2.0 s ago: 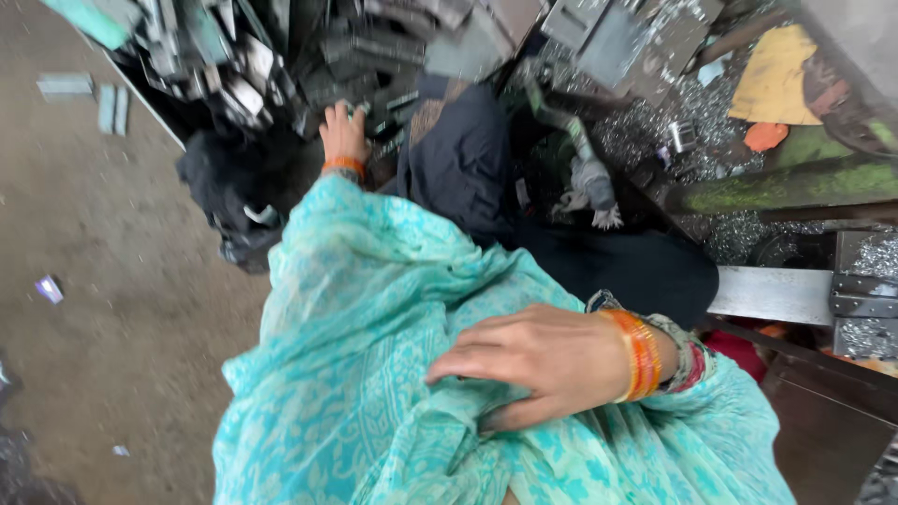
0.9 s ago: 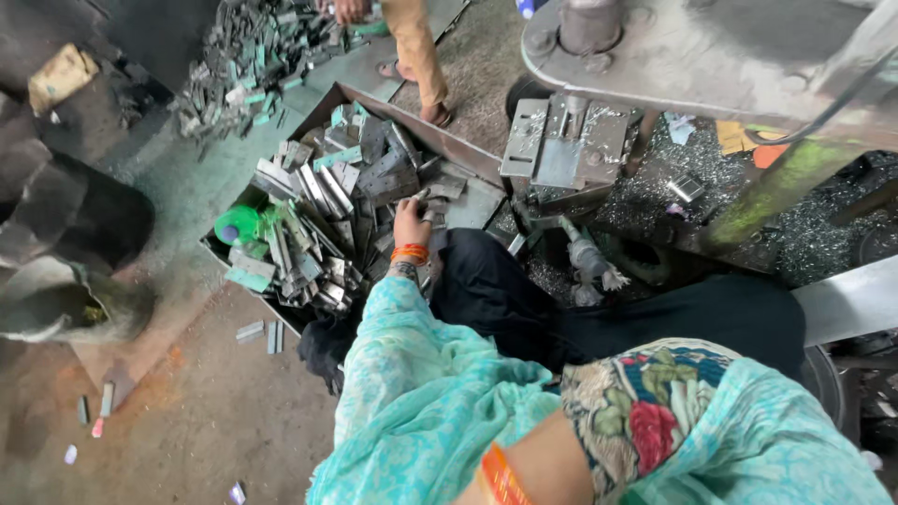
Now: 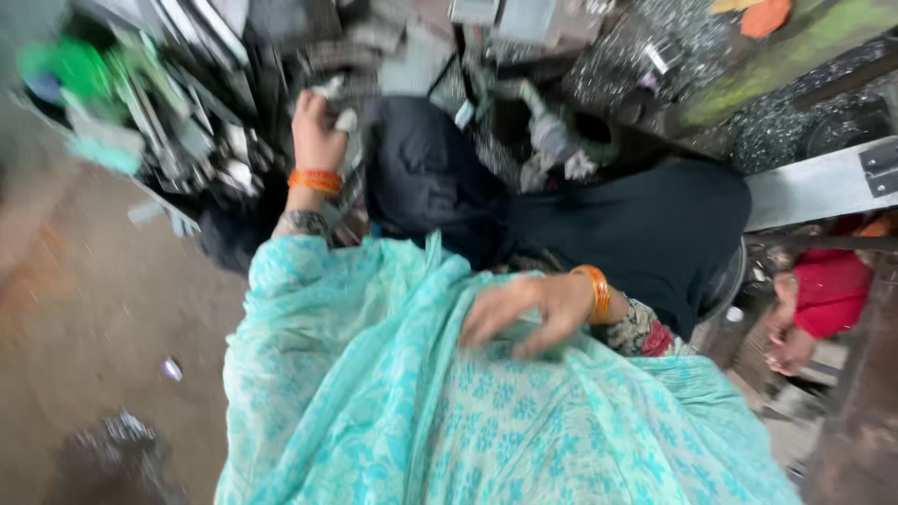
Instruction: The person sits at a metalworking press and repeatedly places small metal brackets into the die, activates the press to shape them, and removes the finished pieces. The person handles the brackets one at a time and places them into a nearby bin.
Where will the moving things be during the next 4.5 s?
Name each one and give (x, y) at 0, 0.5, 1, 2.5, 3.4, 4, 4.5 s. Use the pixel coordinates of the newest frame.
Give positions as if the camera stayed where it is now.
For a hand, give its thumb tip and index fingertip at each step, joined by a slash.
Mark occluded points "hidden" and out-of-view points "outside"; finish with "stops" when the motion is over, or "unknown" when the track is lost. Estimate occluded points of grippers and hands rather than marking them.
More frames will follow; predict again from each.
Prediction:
steel butt hinge: hidden (335, 202) (379, 174) (538, 47) (535, 75) (540, 63) (559, 15)
dark bent metal machine lever: (535, 104) (535, 104) (535, 104) hidden hidden hidden (566, 133)
left hand: (347, 116)/(335, 91) (334, 223)/(318, 210) (382, 196)/(370, 177) (521, 92)/(515, 66) (517, 86)/(509, 60) (516, 83)/(507, 59) (536, 70)/(537, 53)
right hand: (521, 359)/(475, 345) (562, 257)/(539, 242) (545, 227)/(531, 214) (535, 101)/(535, 88) (545, 103)/(539, 84) (548, 105)/(539, 96) (553, 156)/(577, 115)

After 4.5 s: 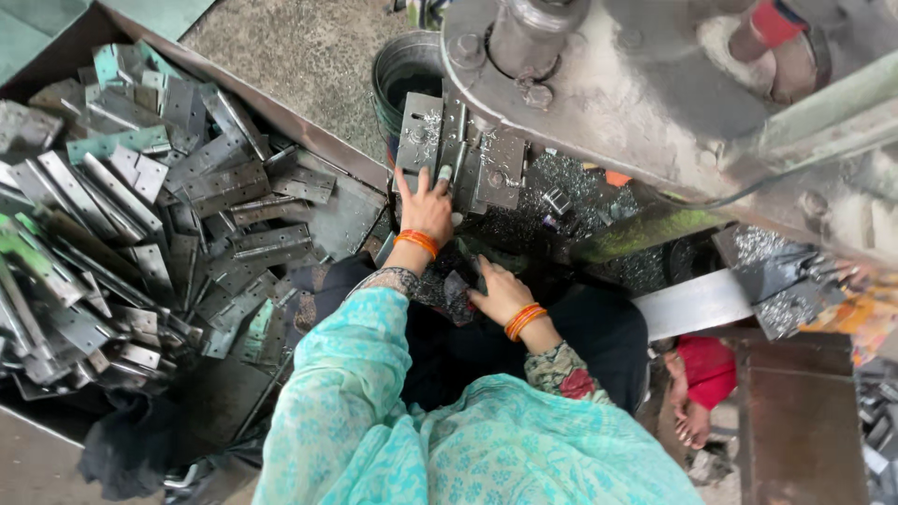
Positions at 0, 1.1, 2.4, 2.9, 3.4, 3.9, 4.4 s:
steel butt hinge: (460, 171) (460, 153) (459, 138) (467, 131) (457, 177) (456, 181) (493, 183)
dark bent metal machine lever: (474, 264) (470, 281) (467, 281) (475, 295) (474, 271) stops
left hand: (445, 217)/(443, 200) (455, 197)/(449, 186) (457, 184)/(453, 175) (460, 173)/(457, 159) (447, 226)/(444, 214) (449, 218)/(448, 202) (444, 192)/(438, 180)
right hand: (470, 293)/(485, 254) (467, 309)/(481, 281) (470, 305)/(484, 272) (467, 316)/(481, 285) (471, 290)/(482, 264) (472, 286)/(480, 261) (521, 198)/(528, 190)

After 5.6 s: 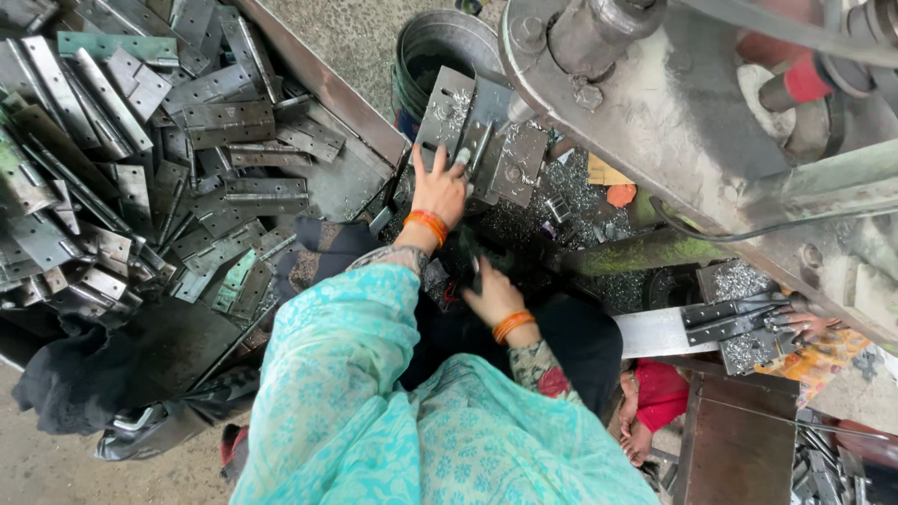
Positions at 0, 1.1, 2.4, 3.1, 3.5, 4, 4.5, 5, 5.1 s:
steel butt hinge: (478, 151) (485, 128) (486, 110) (486, 100) stops
steel butt hinge: hidden hidden hidden hidden (296, 215) (343, 134) (470, 165) (473, 155) (476, 153)
dark bent metal machine lever: (473, 269) (474, 259) (465, 269) (459, 245) (469, 245) (471, 248) (474, 256) (468, 268) (468, 274)
left hand: (465, 184)/(460, 175) (470, 167)/(469, 162) (472, 155)/(462, 134) (279, 263)/(278, 244) (284, 234)/(285, 209) (339, 135)/(326, 99) (463, 201)/(458, 175) stops
right hand: (464, 290)/(483, 254) (466, 281)/(483, 251) (458, 289)/(474, 256) (460, 270)/(473, 244) (467, 271)/(477, 249) (464, 275)/(480, 246) (464, 278)/(481, 249) (462, 293)/(479, 260) (458, 300)/(476, 266)

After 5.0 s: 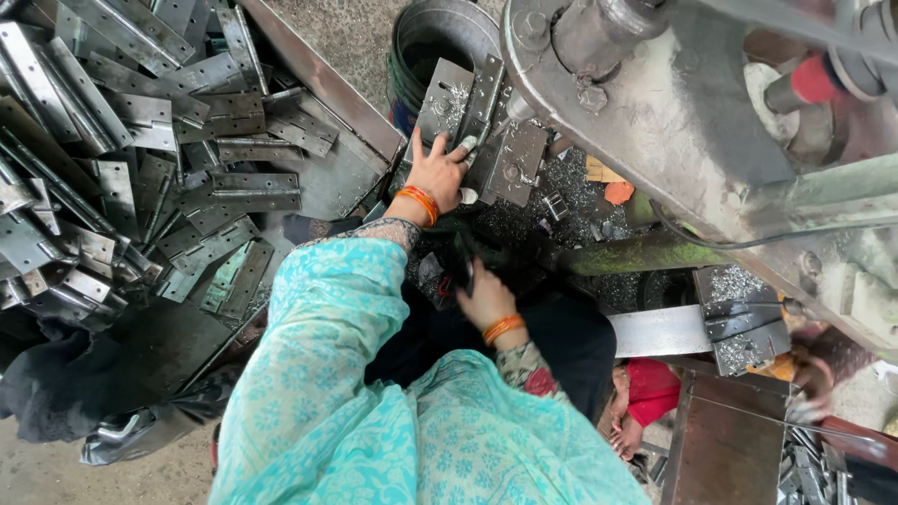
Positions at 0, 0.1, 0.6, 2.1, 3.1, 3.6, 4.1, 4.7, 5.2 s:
steel butt hinge: (471, 149) (474, 146) (478, 135) (481, 133) (480, 120) (484, 114) (489, 103) (467, 157) (468, 162)
dark bent metal machine lever: (464, 264) (464, 270) (469, 263) (466, 270) (474, 252) (461, 262) (454, 279) (467, 251) (468, 242)
left hand: (460, 194)/(461, 168) (458, 193)/(460, 169) (457, 175)/(456, 167) (463, 166)/(464, 158) (467, 159)/(468, 150) (468, 158)/(467, 145) (470, 147)/(466, 139) (452, 199)/(444, 189) (456, 190)/(458, 177)
right hand: (459, 289)/(476, 255) (454, 296)/(473, 262) (459, 283)/(478, 252) (456, 288)/(477, 256) (465, 280)/(484, 246) (453, 287)/(472, 253) (444, 299)/(465, 267) (459, 273)/(476, 245) (473, 258)/(486, 235)

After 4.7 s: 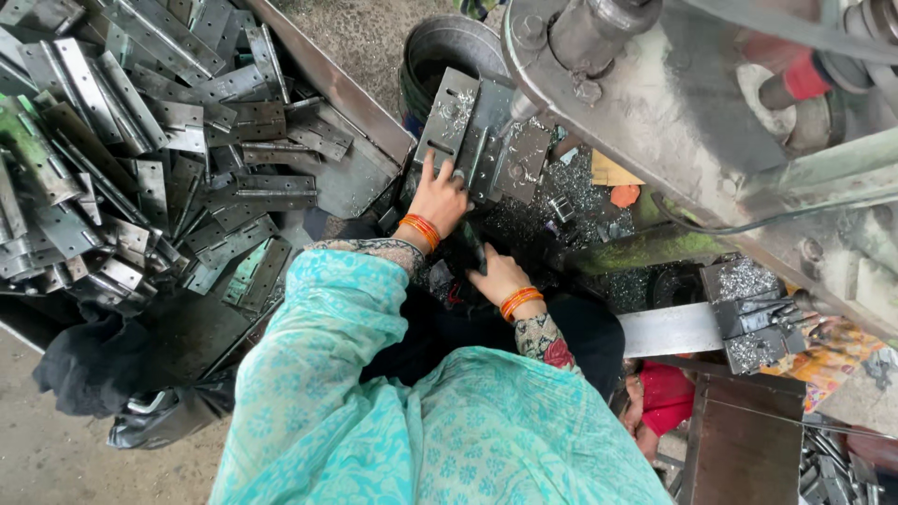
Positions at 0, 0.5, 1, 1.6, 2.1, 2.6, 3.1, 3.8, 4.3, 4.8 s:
steel butt hinge: (476, 160) (477, 161) (504, 176) (483, 161) (484, 156) (488, 132) (495, 126) (497, 105) (489, 102) (489, 102)
dark bent metal machine lever: (476, 251) (477, 241) (476, 248) (480, 251) (478, 268) (476, 267) (467, 272) (468, 272) (467, 243) (467, 243)
left hand: (461, 201)/(454, 192) (465, 190)/(467, 177) (468, 160)/(457, 139) (464, 200)/(468, 175) (469, 185)/(467, 175) (471, 169)/(470, 162) (479, 169)/(476, 164) (479, 156)/(476, 139) (283, 274)/(276, 260) (276, 288)/(267, 277)
right hand: (468, 272)/(485, 246) (482, 257)/(494, 236) (526, 200)/(536, 190) (472, 271)/(495, 232) (470, 289)/(489, 254) (464, 287)/(484, 254) (455, 297)/(478, 264) (458, 295)/(479, 264) (464, 272)/(481, 245) (464, 270)/(482, 240)

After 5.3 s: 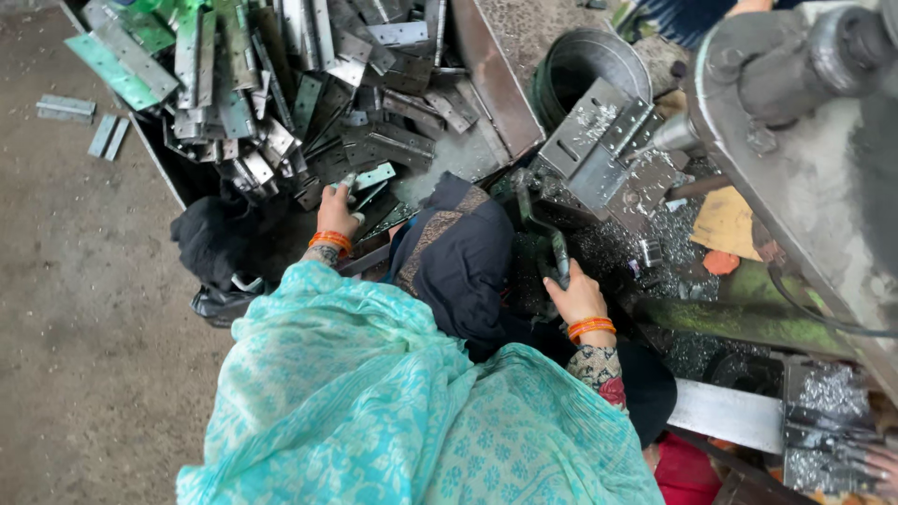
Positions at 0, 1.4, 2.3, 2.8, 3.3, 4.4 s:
steel butt hinge: (631, 129) (622, 137) (639, 116) (649, 107) hidden hidden
green-tinted steel hinge: (368, 184) (589, 182) (607, 160) (618, 150) (624, 147) (627, 153)
dark bent metal machine lever: (560, 252) (554, 268) (554, 266) (541, 278) stops
left hand: (360, 218)/(349, 187) (559, 218)/(566, 212) (575, 192)/(577, 182) (584, 185)/(580, 177) (594, 180)/(594, 174) (586, 189)/(588, 181)
right hand: (546, 280)/(566, 265) (536, 287)/(567, 264) (537, 286)/(560, 271) (524, 296)/(556, 270) stops

